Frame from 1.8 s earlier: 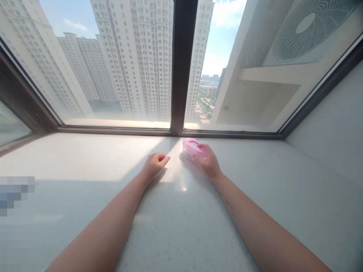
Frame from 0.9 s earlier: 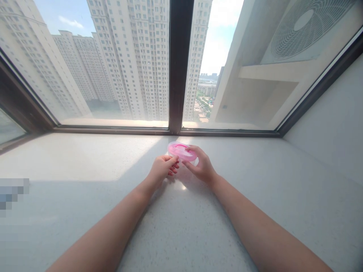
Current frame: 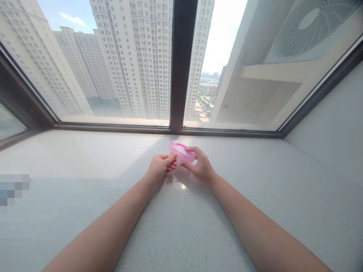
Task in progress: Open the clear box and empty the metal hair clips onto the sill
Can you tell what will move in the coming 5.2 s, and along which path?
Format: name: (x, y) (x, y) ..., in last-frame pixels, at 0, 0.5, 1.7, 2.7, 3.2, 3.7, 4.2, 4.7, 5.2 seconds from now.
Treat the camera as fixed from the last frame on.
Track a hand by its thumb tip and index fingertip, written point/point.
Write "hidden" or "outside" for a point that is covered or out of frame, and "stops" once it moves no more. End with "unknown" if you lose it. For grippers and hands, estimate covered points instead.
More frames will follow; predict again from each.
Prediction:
pink oval tray: (182, 152) (182, 153) (182, 152) (181, 155) (182, 156) (182, 156) (182, 157) stops
left hand: (178, 154)/(176, 161) (178, 155)/(176, 162) (179, 155)/(178, 164) (178, 154)/(174, 164) (173, 157)/(177, 153) (171, 154)/(174, 152) (174, 156)/(175, 149) (178, 162)/(175, 147) (181, 164)/(176, 151)
right hand: (181, 164)/(185, 151) (180, 166)/(185, 153) (181, 165)/(186, 153) (181, 166)/(185, 151) (183, 166)/(186, 150) (183, 166)/(186, 151) (188, 159)/(186, 150) (201, 144)/(190, 149) (200, 146)/(202, 147)

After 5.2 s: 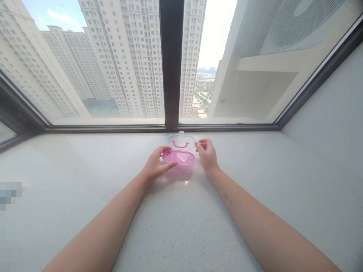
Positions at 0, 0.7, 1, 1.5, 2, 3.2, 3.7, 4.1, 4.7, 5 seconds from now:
pink oval tray: (179, 158) (178, 156) (178, 156) (177, 156) (177, 152) hidden (142, 158) (146, 159) (142, 160) (141, 164)
right hand: (196, 143)/(198, 144) (192, 150)/(189, 151) (191, 149)/(189, 149) (190, 150)/(187, 149) (193, 148)/(186, 148) (191, 150)/(193, 142) (191, 150)/(195, 148) (188, 155)/(186, 159) (185, 155)/(180, 158) (188, 156)/(181, 158)

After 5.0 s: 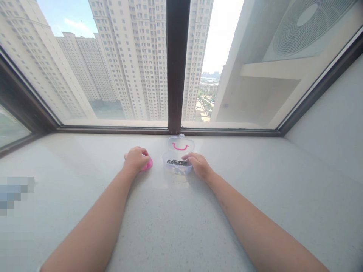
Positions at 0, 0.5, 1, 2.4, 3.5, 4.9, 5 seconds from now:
clear plastic box with pink handle: (179, 158) (179, 157) (181, 157) (171, 159) (149, 149) (151, 151) (151, 150)
pink oval tray: (143, 164) (135, 169) (135, 175) stops
bunch of metal hair clips: (178, 162) (179, 163) (179, 161) (173, 162) (144, 154) (150, 162) (150, 162)
left hand: (146, 157)/(148, 158) (155, 157)/(148, 163) (152, 155)/(141, 160) (167, 154)/(171, 149) (144, 142)/(144, 141) (152, 150)/(153, 146) (152, 151)/(153, 148)
right hand: (189, 158)/(183, 161) (191, 157)/(184, 160) (192, 155)/(185, 158) (182, 160)/(179, 152) (185, 156)/(182, 149) stops

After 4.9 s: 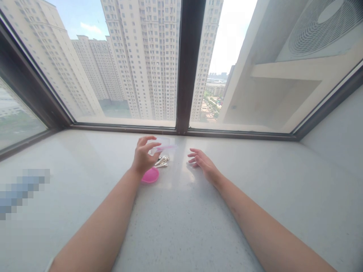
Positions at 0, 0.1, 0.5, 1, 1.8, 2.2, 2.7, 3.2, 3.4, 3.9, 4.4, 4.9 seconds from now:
clear plastic box with pink handle: (160, 150) (160, 150) (161, 148) (166, 150) (176, 154) (198, 143) (197, 148) (197, 148) (195, 147) (189, 147) (183, 149) (180, 148)
right hand: (196, 156)/(190, 151) (196, 156)/(190, 151) (196, 156)/(190, 152) (195, 156)/(190, 152) (187, 167)/(188, 151) (201, 153)/(207, 145) (203, 154)/(206, 150) (206, 154)/(211, 142) (206, 155)/(207, 144) (200, 158)/(199, 145) (193, 162)/(194, 145) (192, 162)/(192, 146)

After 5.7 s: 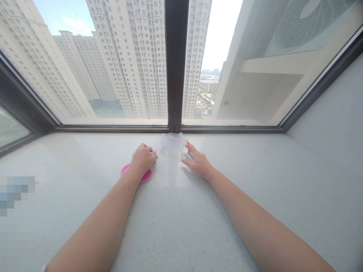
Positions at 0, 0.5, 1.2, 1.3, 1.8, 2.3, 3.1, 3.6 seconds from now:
clear plastic box with pink handle: (173, 146) (173, 147) (172, 146) (174, 146) (175, 146) (172, 149) (162, 142) (161, 142)
left hand: (154, 151)/(154, 153) (169, 159)/(164, 141) (167, 155)/(161, 139) (165, 153)/(162, 141) (166, 153)/(163, 147) (164, 151)/(163, 139) (155, 146)/(150, 134) (154, 147)/(148, 132)
right hand: (183, 161)/(186, 141) (183, 161)/(186, 142) (183, 156)/(187, 141) (184, 155)/(184, 144) (189, 150)/(190, 140) (183, 160)/(184, 139) (181, 163)/(185, 141) (181, 163)/(185, 141)

